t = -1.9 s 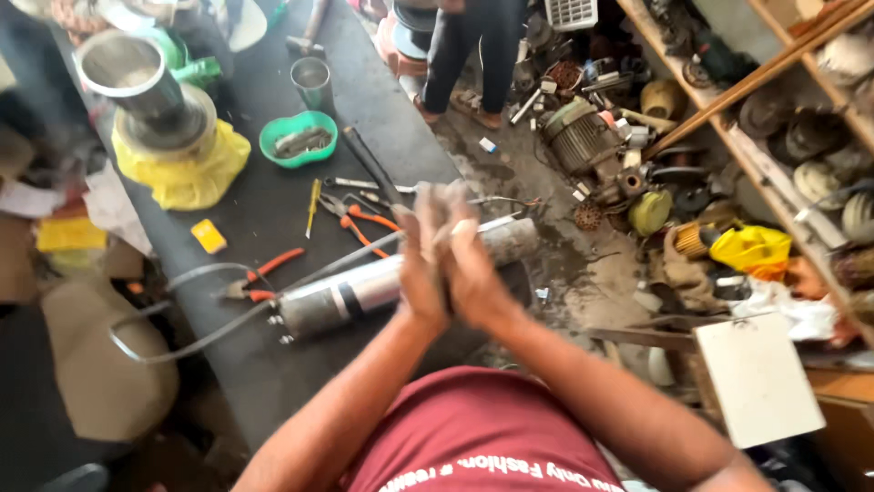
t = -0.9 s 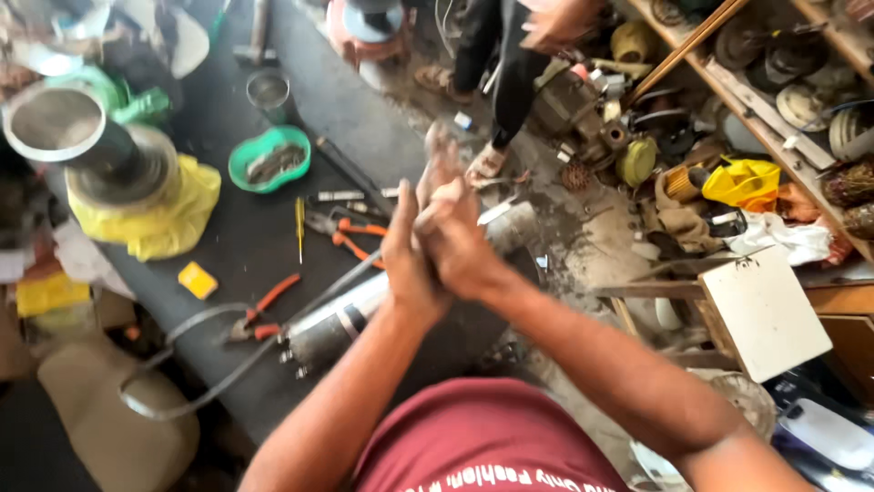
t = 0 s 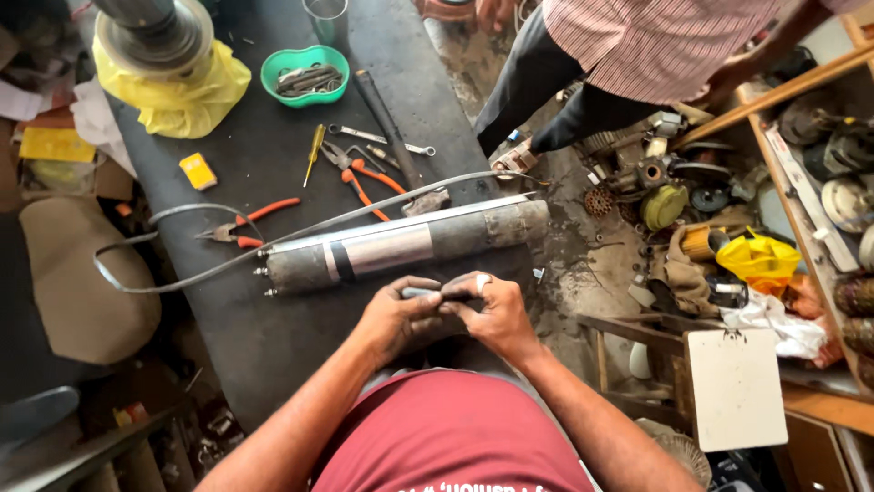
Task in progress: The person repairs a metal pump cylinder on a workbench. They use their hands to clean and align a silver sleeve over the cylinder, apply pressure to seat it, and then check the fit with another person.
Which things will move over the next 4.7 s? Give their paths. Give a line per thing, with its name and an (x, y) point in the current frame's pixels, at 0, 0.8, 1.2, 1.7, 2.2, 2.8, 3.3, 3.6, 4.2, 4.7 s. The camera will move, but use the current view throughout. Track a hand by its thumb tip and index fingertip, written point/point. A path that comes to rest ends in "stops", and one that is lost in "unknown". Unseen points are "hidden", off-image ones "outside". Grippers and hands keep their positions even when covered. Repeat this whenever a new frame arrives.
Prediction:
small piece of grey putty: (422, 292) (507, 253) (507, 217) (535, 214) (514, 209) (501, 208) (502, 210) (500, 208) hidden hidden
left hand: (433, 294)/(435, 284) (421, 282)/(407, 276) (410, 284)/(387, 270) (442, 246)/(437, 177) (435, 248)/(432, 184) stops
right hand: (450, 304)/(448, 289) (507, 244)/(506, 239) (511, 221)/(510, 209) (535, 218)/(536, 207) (517, 211)/(517, 199) (501, 212)/(503, 200) (500, 211)/(506, 199) (499, 210)/(509, 197) (496, 205)/(508, 187) (493, 198)/(508, 180)

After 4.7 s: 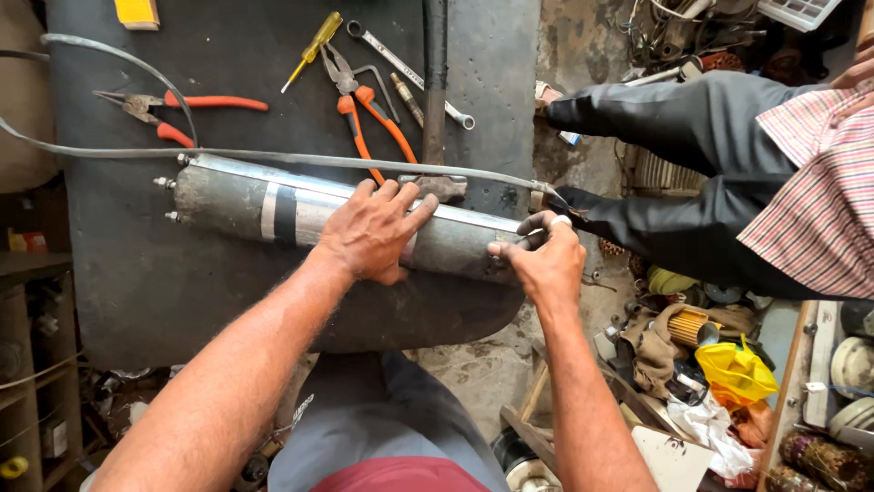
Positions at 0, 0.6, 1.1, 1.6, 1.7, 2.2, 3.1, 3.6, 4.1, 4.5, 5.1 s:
left hand: (395, 276)/(431, 197) (394, 266)/(428, 194) (392, 269)/(426, 196) (397, 268)/(432, 192) (397, 269)/(431, 193) (397, 267)/(431, 189) (392, 262)/(428, 194) (394, 256)/(432, 188) (390, 262)/(429, 187) (394, 265)/(430, 192) (398, 268)/(431, 188)
right hand: (494, 247)/(524, 235) (492, 225)/(520, 226) (491, 212)/(524, 218) (501, 277)/(505, 240) (499, 276)/(501, 243) (497, 256)/(509, 205) (486, 266)/(491, 193) (489, 270)/(478, 184) (472, 286)/(508, 219) (485, 289)/(507, 244) (490, 304)/(498, 256)

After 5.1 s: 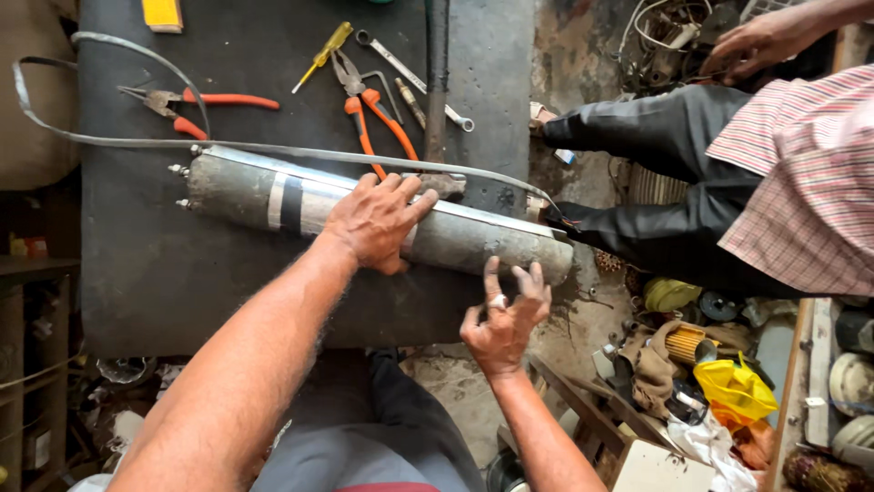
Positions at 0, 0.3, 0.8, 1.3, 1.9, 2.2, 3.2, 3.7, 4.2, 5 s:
metal pump cylinder: (381, 216) (377, 217) (373, 221) (376, 222) (377, 220) (375, 216) (366, 212) stops
left hand: (396, 268)/(430, 193) (394, 268)/(429, 195) (392, 272)/(427, 198) (390, 273)/(425, 200) (390, 269)/(425, 196) (385, 261)/(420, 190) (380, 252)/(414, 186) (380, 249)/(413, 184) (383, 245)/(411, 183) (384, 238)/(411, 185)
right hand: (482, 305)/(491, 257) (474, 308)/(505, 253) (482, 300)/(506, 246) (486, 278)/(514, 247) (472, 252)/(523, 226) (469, 243)/(523, 213) (468, 245)/(551, 214) (468, 238)/(552, 204) (469, 230)/(548, 189) (526, 202)/(557, 200)

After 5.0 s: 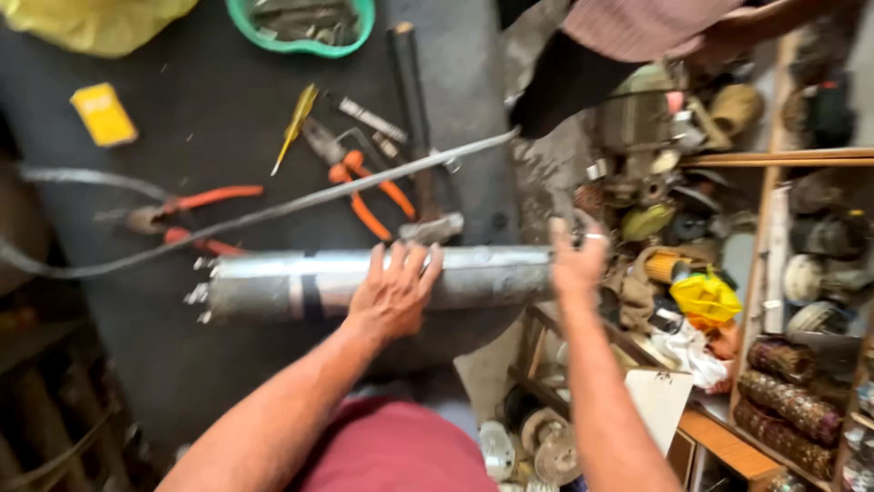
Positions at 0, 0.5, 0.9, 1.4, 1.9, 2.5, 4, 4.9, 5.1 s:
left hand: (415, 296)/(430, 245) (417, 299)/(434, 245) (415, 308)/(433, 248) (423, 316)/(440, 246) (430, 318)/(446, 249) (430, 312)/(447, 245) stops
right hand: (539, 227)/(566, 212) (509, 284)/(535, 227) (505, 281)/(537, 218) (511, 270)/(544, 211) (509, 264)/(535, 203) (522, 261)/(525, 256) (530, 300)/(518, 269) (501, 283)/(551, 232) (499, 279)/(545, 223)

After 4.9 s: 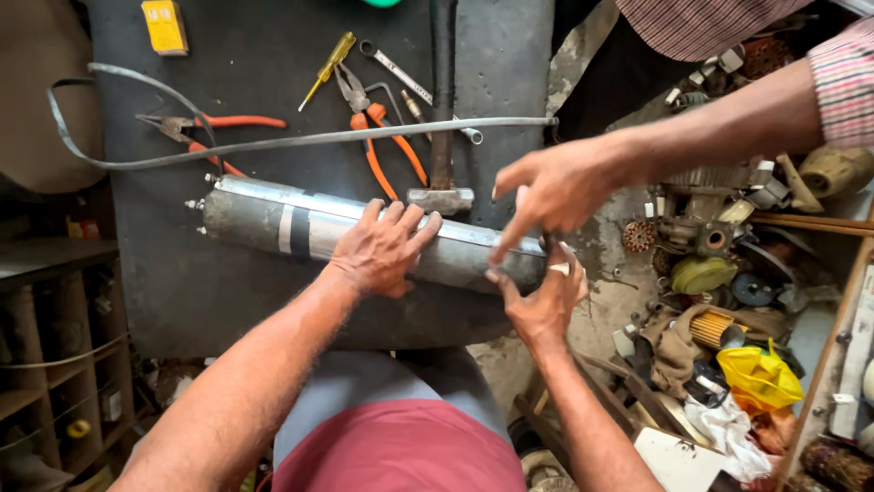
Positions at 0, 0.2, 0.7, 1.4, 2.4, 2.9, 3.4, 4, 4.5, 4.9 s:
right hand: (489, 278)/(552, 234) (488, 274)/(548, 225) (493, 263)/(549, 224) (497, 233)/(538, 196) (507, 247)/(559, 212) (512, 249)/(554, 224) (512, 293)/(514, 266) (518, 303)/(517, 249) (514, 303)/(507, 244) (521, 294)/(514, 242)

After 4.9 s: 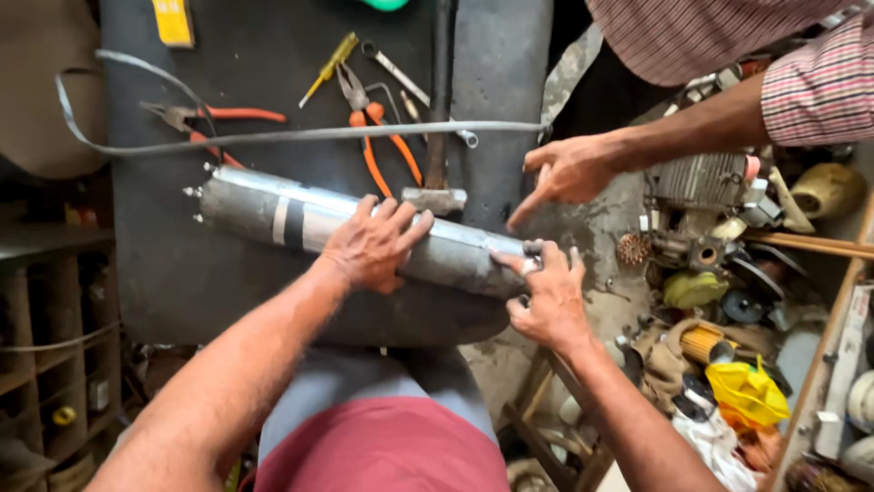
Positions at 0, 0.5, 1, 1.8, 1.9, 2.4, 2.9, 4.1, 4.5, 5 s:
metal pump cylinder: (381, 234) (379, 233) (377, 233) (383, 239) (384, 235) (371, 231) (369, 236) (361, 229) stops
left hand: (395, 277)/(426, 216) (397, 278)/(428, 214) (394, 281)/(428, 213) (393, 280)/(428, 213) (393, 279)/(426, 211) (391, 270)/(420, 205) (385, 285)/(413, 213) (376, 271)/(407, 204) (373, 272)/(406, 203) (369, 268)/(405, 196)
right hand: (513, 305)/(507, 252) (498, 298)/(491, 245) (474, 308)/(484, 253) (479, 285)/(571, 292) (481, 272)/(569, 293) (476, 247)/(545, 293) (485, 258)/(578, 282) (458, 259)/(487, 285) (448, 271)/(498, 281) (444, 263)/(499, 279)

